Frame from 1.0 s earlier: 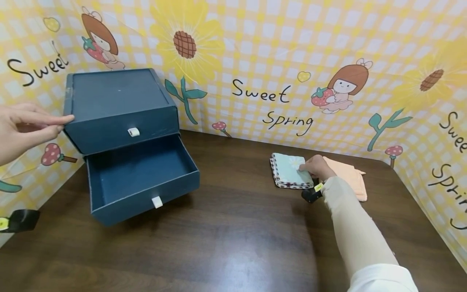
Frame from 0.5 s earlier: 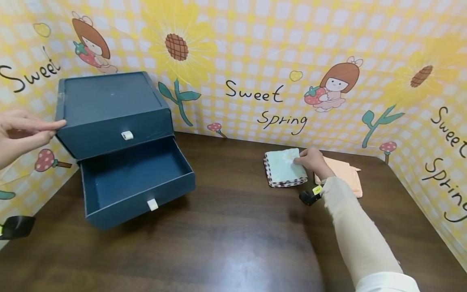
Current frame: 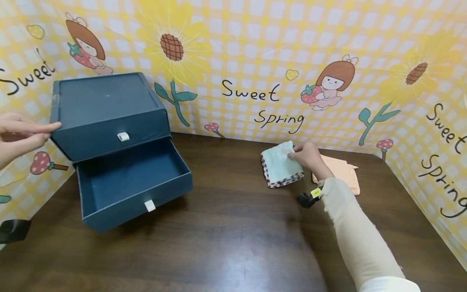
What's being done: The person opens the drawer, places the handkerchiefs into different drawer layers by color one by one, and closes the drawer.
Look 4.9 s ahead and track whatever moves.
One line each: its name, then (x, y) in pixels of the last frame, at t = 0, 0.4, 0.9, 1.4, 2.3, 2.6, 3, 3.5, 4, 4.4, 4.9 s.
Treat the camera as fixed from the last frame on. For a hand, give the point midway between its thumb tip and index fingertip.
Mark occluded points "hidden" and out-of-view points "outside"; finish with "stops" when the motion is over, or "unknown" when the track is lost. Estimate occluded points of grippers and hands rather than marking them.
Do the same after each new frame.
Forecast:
mint handkerchief with checkered trim: (282, 165) (274, 162) (262, 159) (247, 156) (206, 145) (184, 137) (160, 134) (136, 142) (123, 155) (122, 162) (128, 170)
right hand: (284, 157) (273, 150) (261, 148) (247, 144) (206, 131) (187, 122) (166, 118) (142, 126) (129, 141) (131, 148) (141, 156)

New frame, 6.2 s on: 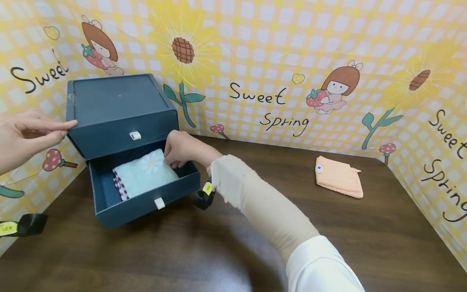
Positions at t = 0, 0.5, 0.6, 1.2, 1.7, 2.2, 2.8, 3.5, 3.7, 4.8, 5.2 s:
dark blue drawer with white tab: (144, 194) (144, 194) (144, 194) (144, 194) (144, 194) (144, 194) (144, 194) (149, 193) (148, 193) (143, 184) (141, 177)
right hand: (160, 163) (160, 161) (160, 160) (164, 156) (167, 171) (167, 193) (164, 205) (156, 213) (155, 212) (151, 200) (149, 193)

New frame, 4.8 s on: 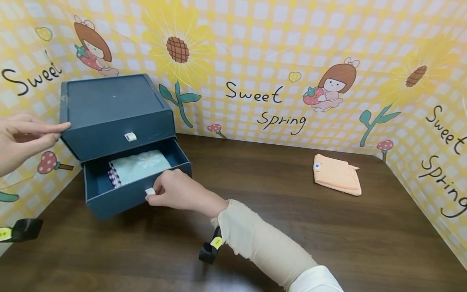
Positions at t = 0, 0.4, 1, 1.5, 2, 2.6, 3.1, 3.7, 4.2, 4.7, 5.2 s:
dark blue drawer with white tab: (138, 186) (136, 179) (132, 171) (130, 168) (130, 164) stops
right hand: (147, 201) (146, 195) (140, 184) (138, 178) (141, 172) (137, 172) (140, 177) (145, 186) (141, 186) (142, 187) (143, 192)

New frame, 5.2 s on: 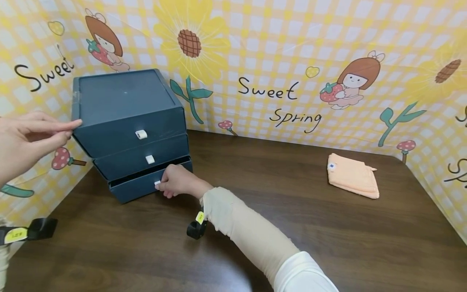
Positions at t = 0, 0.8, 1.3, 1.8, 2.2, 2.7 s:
dark blue drawer with white tab: (148, 183) (153, 187) (155, 191) (156, 195) (158, 198) (159, 202)
right hand: (154, 190) (158, 199) (161, 207) (164, 215) (167, 221) (167, 228)

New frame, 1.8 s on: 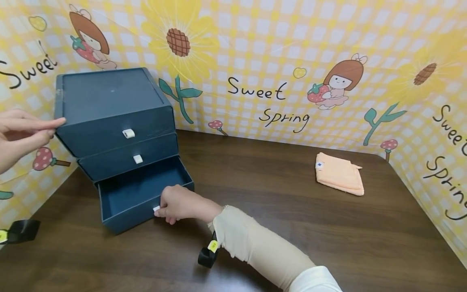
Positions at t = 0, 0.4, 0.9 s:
right hand: (153, 216) (155, 221) (156, 229)

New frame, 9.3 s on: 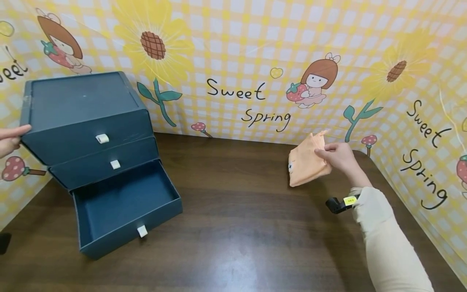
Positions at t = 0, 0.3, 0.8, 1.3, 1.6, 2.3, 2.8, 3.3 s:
peach handkerchief: (309, 160) (299, 162) (280, 164) (253, 167) (235, 170) (194, 175) (162, 169) (141, 171)
right hand: (309, 153) (298, 153) (277, 155) (251, 158) (233, 160) (193, 163) (162, 159) (140, 160)

